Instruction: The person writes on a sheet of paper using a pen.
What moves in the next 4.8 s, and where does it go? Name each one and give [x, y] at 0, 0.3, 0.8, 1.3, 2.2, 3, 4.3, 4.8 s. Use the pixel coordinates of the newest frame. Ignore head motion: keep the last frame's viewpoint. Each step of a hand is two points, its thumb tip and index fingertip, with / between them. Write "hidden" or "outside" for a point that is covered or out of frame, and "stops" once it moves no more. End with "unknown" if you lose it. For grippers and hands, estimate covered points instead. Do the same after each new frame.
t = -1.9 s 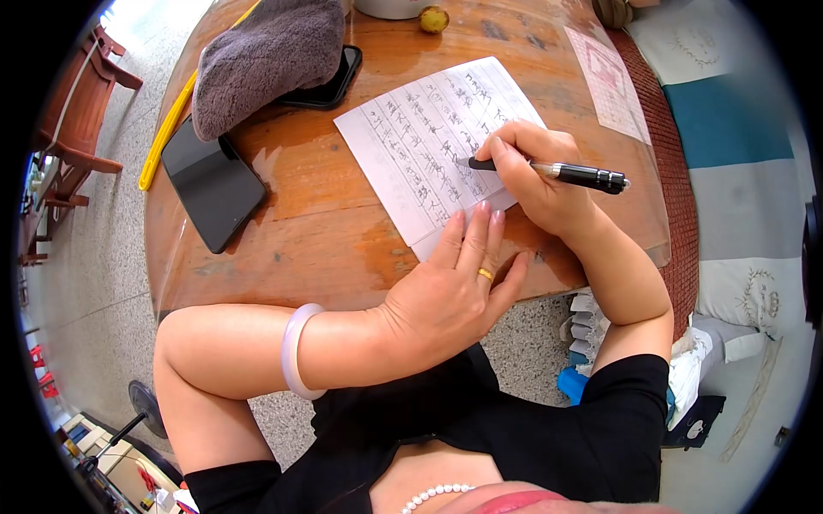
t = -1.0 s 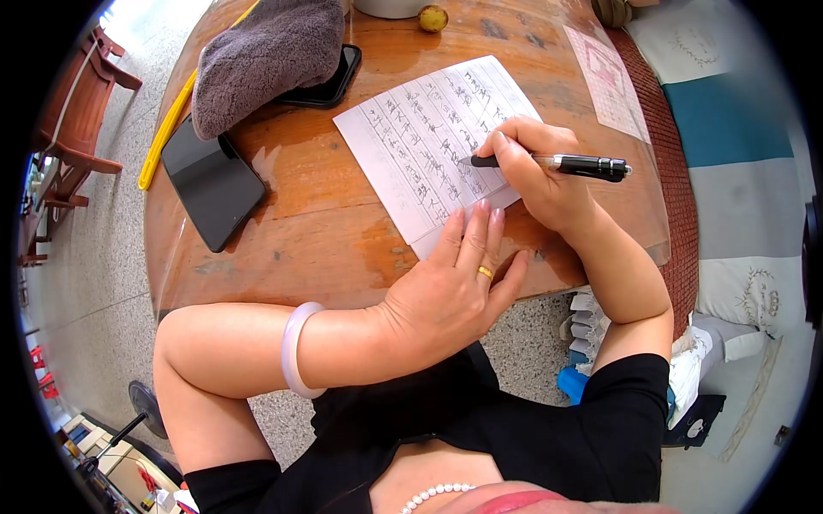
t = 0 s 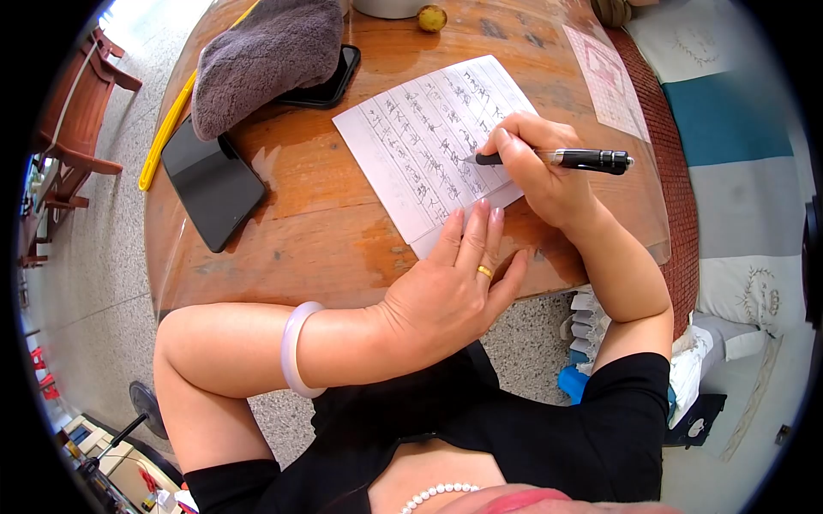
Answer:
black and silver pen: [550, 158] [552, 154] [568, 164] [545, 179] [545, 179] [546, 171] stops
right hand: [505, 137]/[496, 151] [506, 134]/[497, 150] [519, 140]/[508, 155] [493, 160]/[490, 162] [494, 160]/[490, 167] [500, 150]/[494, 158] stops

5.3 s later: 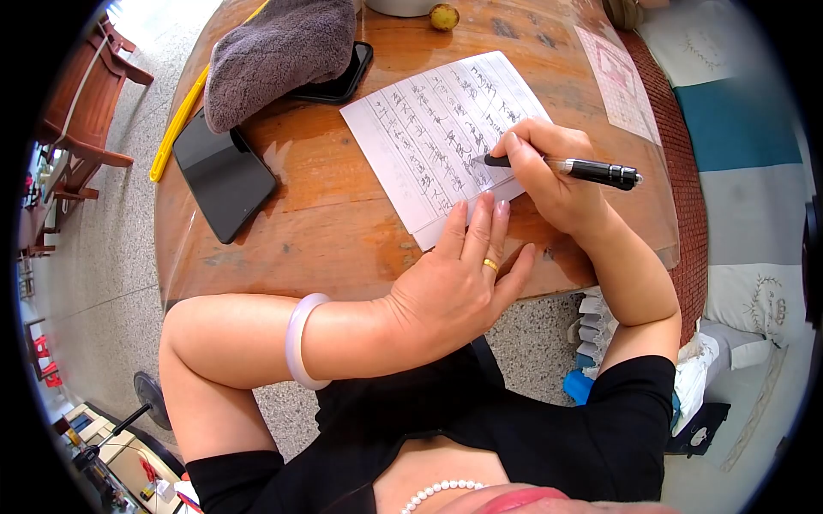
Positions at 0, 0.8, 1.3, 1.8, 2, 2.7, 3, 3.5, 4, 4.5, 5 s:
right hand: [514, 144]/[508, 155] [519, 142]/[510, 155] [522, 150]/[513, 161] [511, 156]/[502, 165] [512, 159]/[506, 170] [513, 162]/[505, 172] [514, 154]/[504, 167] [514, 152]/[503, 162] [516, 149]/[512, 159] [517, 152]/[512, 163] [518, 156]/[510, 170]

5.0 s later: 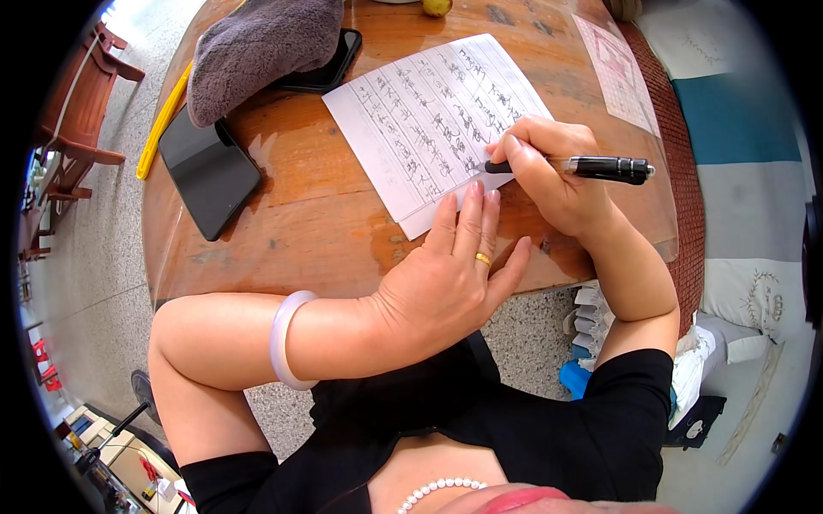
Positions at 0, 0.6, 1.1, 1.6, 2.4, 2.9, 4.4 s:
black and silver pen: [563, 166] [573, 152] [558, 175] [537, 193] [520, 199] [532, 172] [562, 77]
left hand: [487, 275]/[519, 236] [487, 278]/[518, 235] [488, 281]/[517, 238] [484, 289]/[509, 249] [483, 285]/[511, 246] [485, 286]/[512, 245] [487, 282]/[523, 241]
right hand: [514, 146]/[506, 160] [526, 126]/[514, 143] [510, 144]/[502, 145] [480, 173]/[477, 167] [465, 186]/[465, 178] [486, 151]/[476, 149] [532, 50]/[519, 58]

